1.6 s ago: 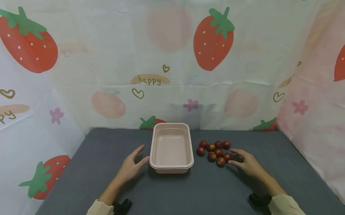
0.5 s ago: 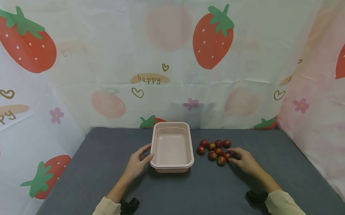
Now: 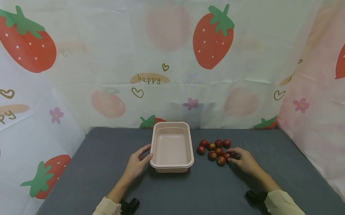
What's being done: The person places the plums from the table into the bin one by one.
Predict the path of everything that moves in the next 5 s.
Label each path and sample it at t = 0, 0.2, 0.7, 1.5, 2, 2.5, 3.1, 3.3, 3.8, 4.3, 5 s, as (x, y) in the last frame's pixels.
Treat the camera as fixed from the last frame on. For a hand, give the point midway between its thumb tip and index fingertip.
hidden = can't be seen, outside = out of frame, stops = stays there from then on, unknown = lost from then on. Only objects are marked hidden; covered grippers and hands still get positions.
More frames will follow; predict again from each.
red plum: (227, 156) (228, 156) (229, 154) (224, 143) (218, 138) (209, 133) (198, 129) (194, 128) (186, 127) (181, 126) (179, 128)
right hand: (221, 153) (221, 153) (223, 150) (219, 140) (213, 134) (205, 131) (193, 128) (190, 127) (183, 125) (178, 125) (176, 128)

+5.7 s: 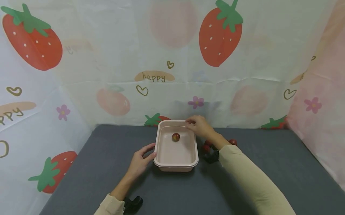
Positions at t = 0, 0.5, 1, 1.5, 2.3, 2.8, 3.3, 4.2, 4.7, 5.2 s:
red-yellow plum: (226, 160) (226, 160) (226, 160) (226, 160) (225, 161) (224, 162) (224, 163) (225, 162) (227, 157) (227, 152)
right hand: (183, 123) (198, 123) (213, 134) (218, 146) (220, 154) (218, 157) (218, 158) (219, 156) (220, 152) (221, 148)

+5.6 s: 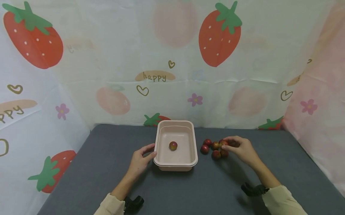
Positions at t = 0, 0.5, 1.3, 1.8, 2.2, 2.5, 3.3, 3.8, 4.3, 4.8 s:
red-yellow plum: (223, 145) (219, 138) (210, 127) (202, 125) (196, 123) (193, 123) (188, 123) (185, 124) (183, 126) (183, 128)
right hand: (217, 141) (213, 134) (204, 125) (197, 122) (192, 120) (189, 120) (184, 121) (181, 122) (179, 125) (179, 128)

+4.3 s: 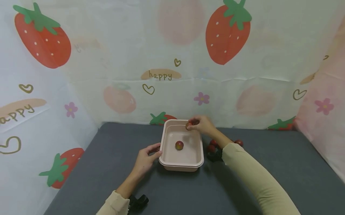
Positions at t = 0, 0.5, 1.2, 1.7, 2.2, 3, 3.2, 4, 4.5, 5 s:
red-yellow plum: (189, 126) (189, 128) (192, 141) stops
right hand: (185, 124) (185, 127) (187, 124) (204, 121) (221, 126) (233, 137) stops

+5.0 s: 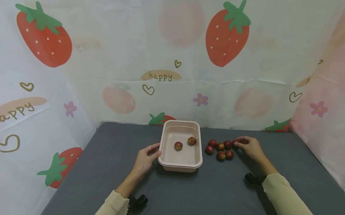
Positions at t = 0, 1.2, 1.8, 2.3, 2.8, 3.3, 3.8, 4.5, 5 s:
dark red plum: (236, 143) (226, 131) (219, 125) (212, 124) (205, 124) (199, 124) (195, 125) (190, 127) (188, 128)
right hand: (229, 139) (221, 127) (214, 122) (208, 121) (200, 122) (195, 121) (191, 123) (186, 125) (184, 126)

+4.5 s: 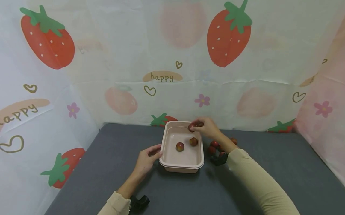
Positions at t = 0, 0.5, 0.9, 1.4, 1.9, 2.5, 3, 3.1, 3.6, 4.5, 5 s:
dark red plum: (191, 127) (189, 129) (188, 130) (188, 130) (174, 138) stops
right hand: (188, 126) (186, 127) (185, 128) (185, 128) (186, 126) (205, 126) (219, 135) (220, 137) (224, 146) (224, 150) (224, 151)

